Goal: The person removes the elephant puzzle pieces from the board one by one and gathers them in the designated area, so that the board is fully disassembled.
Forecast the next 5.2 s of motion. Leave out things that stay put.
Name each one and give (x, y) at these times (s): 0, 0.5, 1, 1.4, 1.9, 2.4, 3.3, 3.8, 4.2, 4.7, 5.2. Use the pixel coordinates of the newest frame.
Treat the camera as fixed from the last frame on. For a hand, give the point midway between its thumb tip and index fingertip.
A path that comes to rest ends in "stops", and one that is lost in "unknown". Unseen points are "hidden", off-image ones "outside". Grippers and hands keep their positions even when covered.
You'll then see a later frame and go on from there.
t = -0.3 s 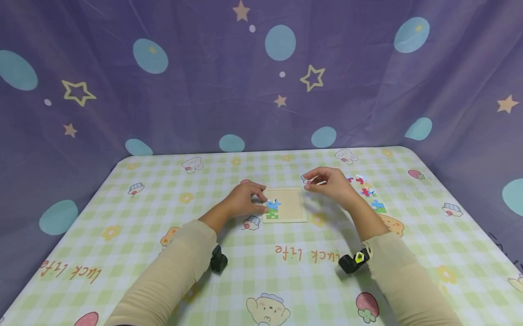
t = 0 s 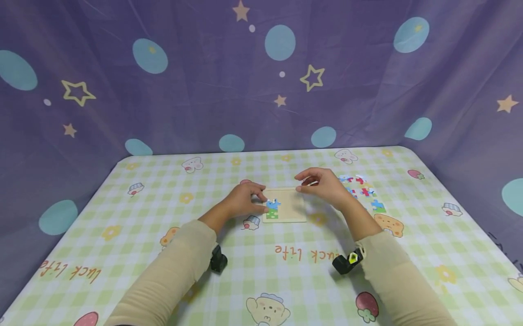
light blue puzzle piece: (273, 206) (273, 206) (273, 206) (273, 206) (273, 204) (272, 202) (281, 199) (291, 200) (301, 199) (317, 196) (330, 193)
right hand: (290, 184) (277, 189) (268, 198) (269, 203) (269, 205) (270, 200) (282, 197) (293, 198) (302, 197) (317, 195) (328, 189)

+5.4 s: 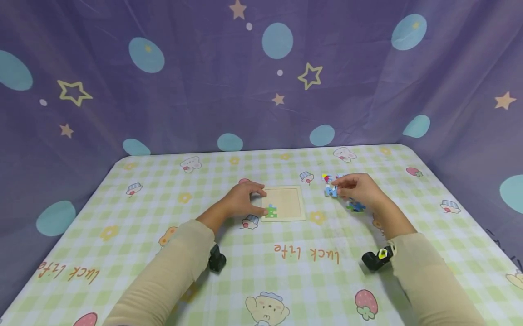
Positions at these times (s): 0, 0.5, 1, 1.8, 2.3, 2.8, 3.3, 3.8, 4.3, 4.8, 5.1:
right hand: (329, 188) (330, 191) (330, 191) (322, 187) (312, 188) (300, 192) (284, 197) (273, 205) (268, 209) stops

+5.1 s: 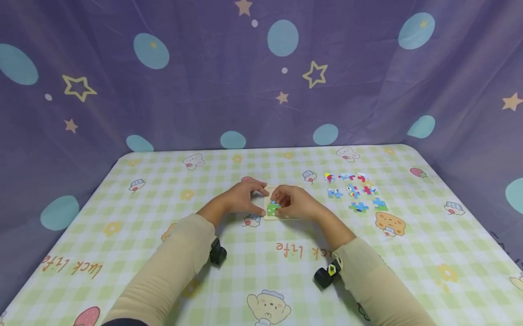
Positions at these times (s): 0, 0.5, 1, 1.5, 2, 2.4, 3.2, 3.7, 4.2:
green puzzle piece: (273, 209) (276, 209) (285, 207) (294, 206) (306, 205) (319, 205) (341, 207) stops
right hand: (268, 207) (273, 203) (282, 202) (291, 201) (303, 199) (315, 200) (337, 202) stops

